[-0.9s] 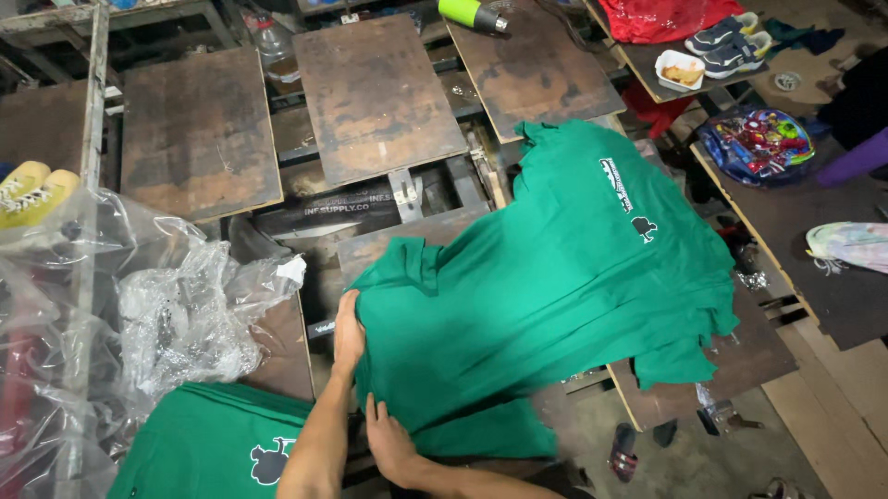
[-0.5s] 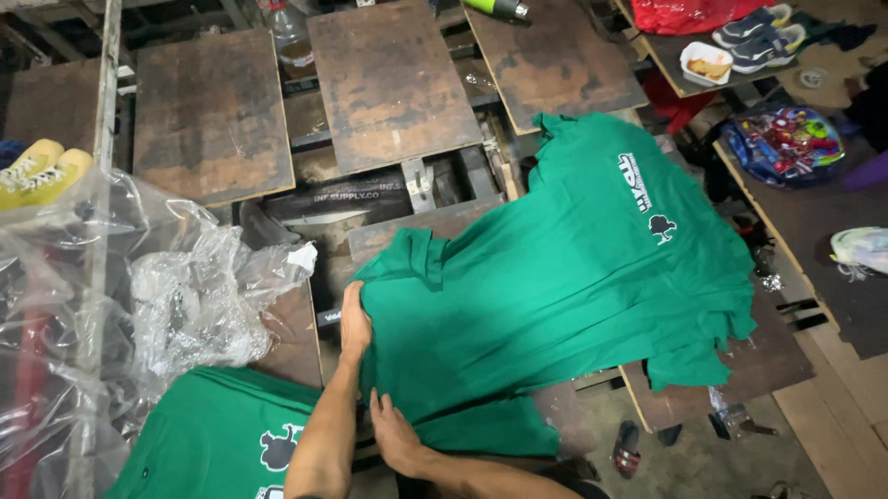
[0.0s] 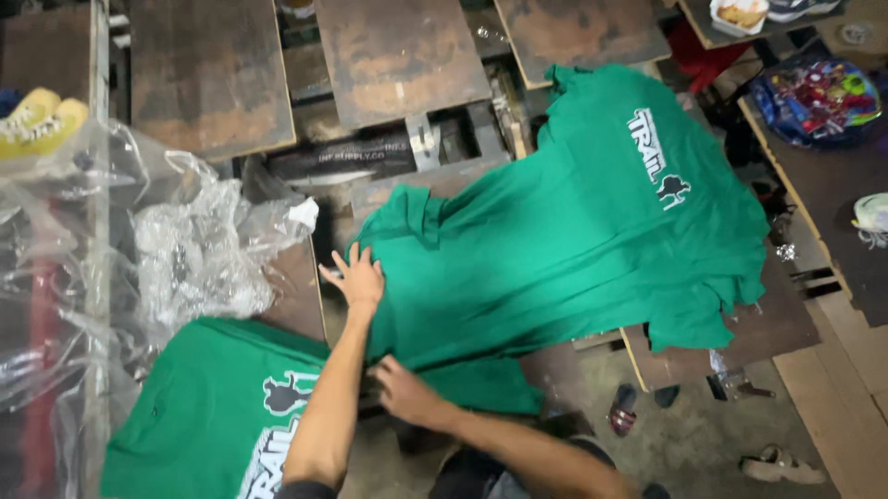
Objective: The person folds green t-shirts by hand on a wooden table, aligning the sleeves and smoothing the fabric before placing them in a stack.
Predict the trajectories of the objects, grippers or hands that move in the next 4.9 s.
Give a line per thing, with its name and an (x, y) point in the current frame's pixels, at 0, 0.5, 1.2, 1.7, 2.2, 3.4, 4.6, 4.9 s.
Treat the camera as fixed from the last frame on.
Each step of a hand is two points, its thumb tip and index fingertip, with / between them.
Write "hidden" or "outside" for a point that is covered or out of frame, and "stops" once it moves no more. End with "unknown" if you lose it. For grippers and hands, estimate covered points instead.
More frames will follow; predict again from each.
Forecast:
green t-shirt with plain back showing: (483, 279) (482, 267) (473, 289) (479, 287) (471, 285) (469, 255) (481, 273) (485, 275)
left hand: (378, 263)/(369, 247) (446, 410)/(451, 351) (390, 484)/(403, 480) (389, 406)/(385, 410) (390, 413)/(357, 409) (352, 178)/(341, 167) (529, 364)/(544, 340) (588, 351)/(585, 323)
right hand: (382, 392)/(367, 376) (484, 397)/(489, 360) (441, 487)/(428, 494) (440, 453)/(432, 428) (471, 468)/(478, 467) (400, 134)/(390, 99) (606, 330)/(605, 322) (645, 304)/(636, 327)

